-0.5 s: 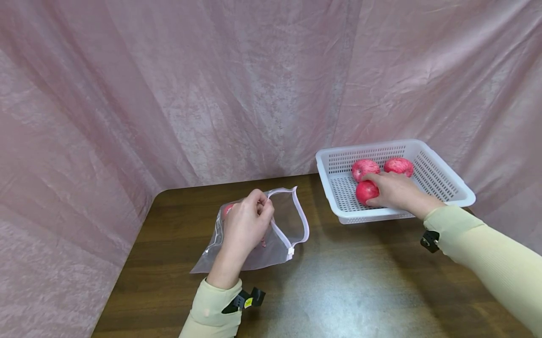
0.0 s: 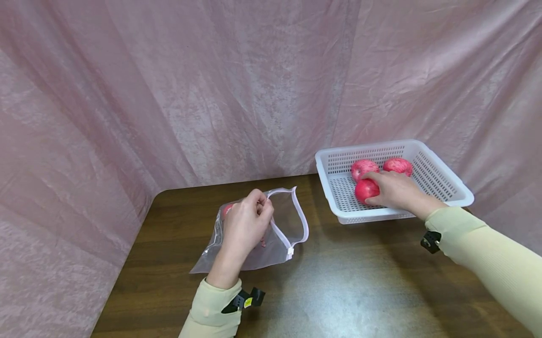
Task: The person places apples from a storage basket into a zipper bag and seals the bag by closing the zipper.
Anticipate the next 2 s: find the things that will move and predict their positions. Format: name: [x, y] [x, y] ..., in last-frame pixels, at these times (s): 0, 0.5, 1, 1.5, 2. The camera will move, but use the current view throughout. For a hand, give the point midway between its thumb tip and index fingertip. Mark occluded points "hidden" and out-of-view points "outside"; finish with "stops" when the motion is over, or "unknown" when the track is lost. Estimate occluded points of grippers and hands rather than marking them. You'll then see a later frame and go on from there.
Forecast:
deep red apple: [368, 192] [366, 187] [366, 180] [360, 178] [348, 179]
right hand: [360, 189] [358, 185] [358, 179] [354, 177] [345, 179]

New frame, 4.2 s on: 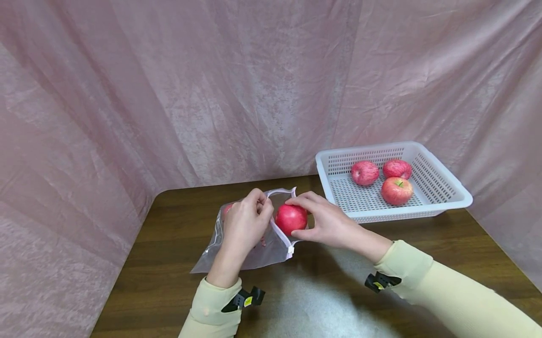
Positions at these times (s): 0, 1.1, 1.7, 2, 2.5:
deep red apple: [291, 219] [261, 238] stops
right hand: [286, 219] [286, 218] [298, 213] [309, 210] [328, 202]

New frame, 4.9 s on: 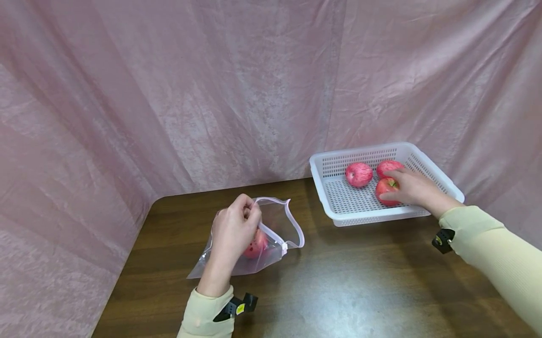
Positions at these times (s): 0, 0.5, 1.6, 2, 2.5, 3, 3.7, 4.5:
red-yellow apple: [389, 192] [388, 192] [389, 192] [389, 191] [387, 187] [379, 182] [367, 180] [346, 184]
right hand: [379, 184] [380, 186] [381, 189] [381, 188] [378, 182] [370, 178] [362, 176] [343, 181]

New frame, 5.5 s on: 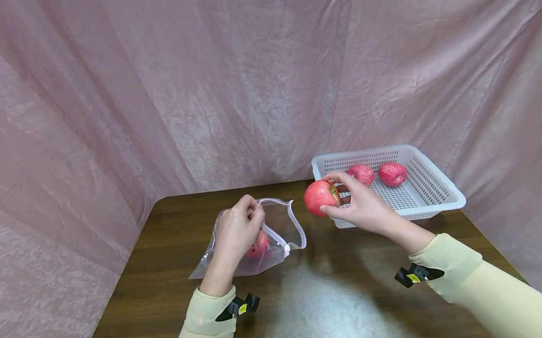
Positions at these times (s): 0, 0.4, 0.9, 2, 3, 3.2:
red-yellow apple: [322, 198] [312, 204] [301, 213] [279, 237] [273, 243] [273, 243]
right hand: [319, 195] [310, 201] [297, 210] [279, 223] [316, 198] [323, 190]

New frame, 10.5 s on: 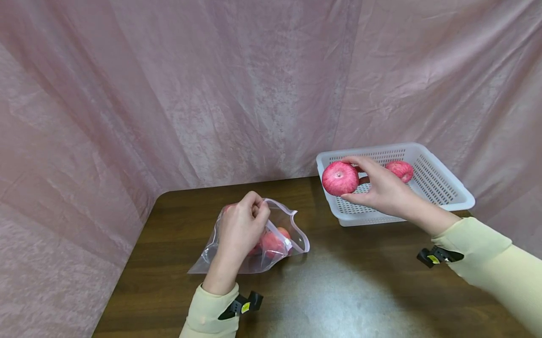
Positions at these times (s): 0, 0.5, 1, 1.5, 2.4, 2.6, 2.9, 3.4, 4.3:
pink streaked apple: [340, 178] [331, 187] [322, 197] [305, 215] [284, 222] [281, 223] [276, 222] [269, 215] [269, 216]
right hand: [337, 180] [329, 189] [321, 198] [303, 216] [284, 221] [280, 223] [277, 222] [274, 228] [299, 217]

